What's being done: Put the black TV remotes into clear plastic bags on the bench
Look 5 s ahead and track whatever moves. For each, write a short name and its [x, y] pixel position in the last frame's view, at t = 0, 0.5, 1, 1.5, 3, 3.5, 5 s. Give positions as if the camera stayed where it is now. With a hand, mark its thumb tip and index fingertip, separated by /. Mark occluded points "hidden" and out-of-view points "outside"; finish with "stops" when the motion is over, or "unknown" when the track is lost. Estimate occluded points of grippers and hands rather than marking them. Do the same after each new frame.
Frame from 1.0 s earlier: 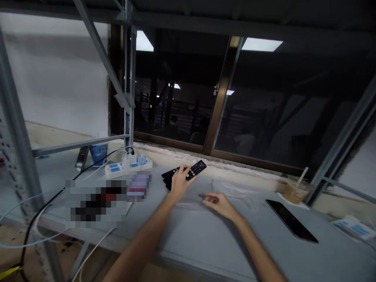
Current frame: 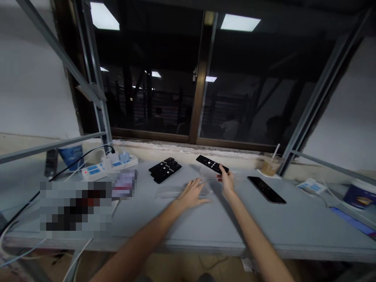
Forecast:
black TV remote: [205, 169] [210, 160] [206, 162] [208, 160] [207, 174] [205, 178] [201, 175]
clear plastic bag: [181, 192] [176, 186] [175, 185] [161, 176] [172, 179] [173, 180] [176, 183]
left hand: [210, 201]/[208, 185] [190, 183]/[191, 181] [193, 182]/[190, 180] [175, 166]/[178, 165] [194, 184]/[192, 180] [197, 187]/[193, 183] [196, 185]/[193, 175]

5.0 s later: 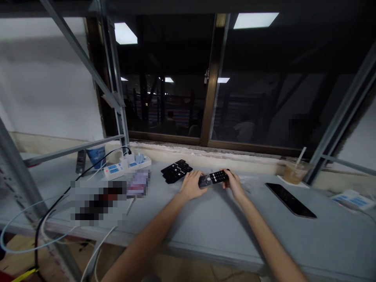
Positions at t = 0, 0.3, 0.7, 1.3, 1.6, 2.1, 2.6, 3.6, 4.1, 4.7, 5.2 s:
black TV remote: [213, 179] [209, 177] [200, 182] [193, 185] [199, 182] [193, 185] [195, 187] stops
black TV remote: [179, 175] [179, 175] [179, 175] [179, 175] [179, 175] [179, 175] [179, 175] [181, 173] [180, 161] [215, 178] [225, 167]
clear plastic bag: [187, 185] [189, 182] [192, 183] [195, 185] [201, 182] [198, 185] [200, 186] stops
clear plastic bag: hidden hidden hidden hidden hidden hidden [227, 177] [229, 166] [200, 185] [205, 188] [204, 186]
left hand: [207, 188]/[205, 178] [206, 184]/[201, 179] [209, 187]/[204, 181] [212, 191]/[209, 179] [209, 187]/[203, 180] [210, 191]/[205, 182] [207, 192]/[207, 183] [184, 180]/[182, 172] [179, 167]/[177, 158] [212, 189]/[215, 176] [212, 196]/[215, 185]
right hand: [224, 170]/[219, 172] [223, 169]/[214, 173] [216, 176]/[210, 172] [211, 180]/[208, 175] [216, 178]/[215, 178] [213, 183]/[211, 177] [231, 178]/[229, 174] [233, 170]/[230, 169] [207, 183]/[206, 180] [222, 171]/[221, 179] [234, 170]/[230, 172]

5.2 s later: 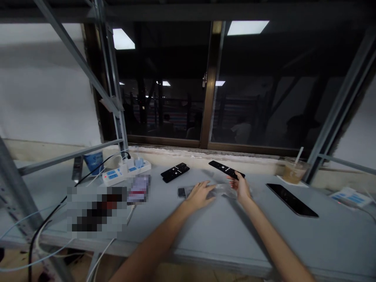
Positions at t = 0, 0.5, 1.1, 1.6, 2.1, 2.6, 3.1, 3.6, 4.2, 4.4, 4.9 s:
black TV remote: [227, 169] [226, 168] [222, 166] [216, 171] [217, 167] [229, 169] [230, 178] [228, 179] [227, 180] stops
clear plastic bag: [206, 189] [196, 179] [193, 178] [191, 184] [189, 184] [188, 182] [187, 181] [186, 183] [186, 187] stops
left hand: [215, 199]/[217, 188] [193, 180]/[198, 177] [193, 177]/[197, 164] [200, 186]/[201, 180] [198, 184]/[203, 183] [197, 183]/[199, 180] [195, 182]/[201, 175] [201, 182]/[203, 175] [195, 187]/[204, 185] [194, 186]/[202, 184] [190, 183]/[194, 184]
right hand: [235, 172]/[231, 174] [232, 170]/[231, 168] [226, 176]/[226, 165] [226, 180]/[220, 172] [230, 179]/[220, 174] [243, 169]/[241, 168] [250, 170]/[241, 173] unknown

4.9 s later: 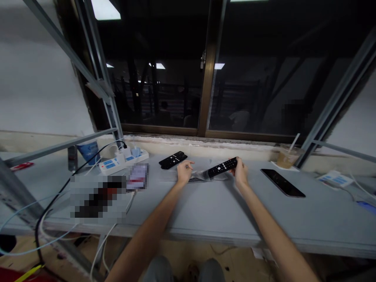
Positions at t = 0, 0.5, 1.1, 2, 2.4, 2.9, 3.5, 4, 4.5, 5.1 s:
black TV remote: [223, 168] [223, 168] [220, 166] [206, 169] [197, 171] [207, 164] [196, 171] [201, 182] [196, 182] [196, 179]
clear plastic bag: [184, 175] [184, 175] [184, 175] [183, 172] [187, 172] [198, 167] [198, 172] [204, 181] [199, 183] [201, 179]
left hand: [188, 171]/[192, 171] [188, 169]/[190, 169] [206, 175]/[203, 165] [209, 174]/[208, 166] [211, 176]/[211, 163] [204, 172]/[203, 162] [207, 176]/[208, 161] [213, 188]/[218, 175] [211, 189]/[207, 172] [179, 161]/[180, 156]
right hand: [237, 158]/[229, 160] [237, 157]/[229, 161] [236, 158]/[229, 162] [218, 160]/[210, 164] [211, 165]/[205, 168] [224, 157]/[215, 156] [213, 166]/[211, 164] [231, 162]/[228, 160] [235, 170]/[232, 163] [236, 170]/[233, 165]

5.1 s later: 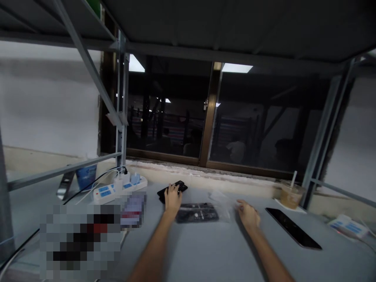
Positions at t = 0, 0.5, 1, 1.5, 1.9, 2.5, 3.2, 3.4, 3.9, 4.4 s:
black TV remote: [175, 193] [173, 194] [175, 193] [181, 182] [218, 193] [235, 198] [230, 195] [228, 196] [226, 194] [229, 192]
clear plastic bag: [226, 200] [231, 188] [204, 203] [199, 207] [209, 214] [208, 214] [197, 212] [192, 210] stops
left hand: [181, 192]/[182, 186] [174, 198]/[172, 190] [177, 198]/[174, 191] [182, 187]/[178, 182] [211, 205]/[210, 198] [227, 233]/[217, 194] [213, 214]/[217, 203] [201, 208]/[202, 207] [196, 205]/[201, 206] [209, 211]/[208, 209]
right hand: [241, 208]/[237, 202] [241, 195]/[240, 195] [218, 201]/[215, 201] [215, 202]/[211, 202] [232, 190]/[222, 191] [247, 193]/[238, 193] [244, 196]/[237, 194] [242, 193]/[235, 193] [230, 198]/[229, 193] [231, 197]/[230, 194]

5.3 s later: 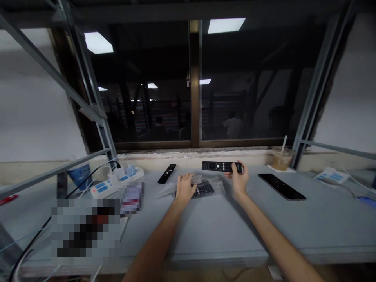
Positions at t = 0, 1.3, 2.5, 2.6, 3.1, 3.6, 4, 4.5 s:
black TV remote: [222, 167] [222, 178] [224, 176] [224, 176] [215, 178] [198, 187] [203, 178] [197, 179]
clear plastic bag: [187, 185] [180, 185] [181, 188] [182, 189] [181, 192] [178, 188] [189, 180] [188, 180]
left hand: [194, 183]/[197, 176] [196, 184]/[199, 182] [200, 184]/[203, 181] [205, 187]/[206, 183] [204, 187]/[201, 182] [208, 189]/[206, 181] [198, 184]/[196, 173] [194, 185]/[194, 174]
right hand: [233, 164]/[238, 160] [232, 168]/[233, 166] [233, 169]/[233, 169] [232, 168]/[233, 168] [223, 169]/[221, 171] [206, 186]/[201, 175] [214, 170]/[208, 169] [212, 177]/[209, 171]

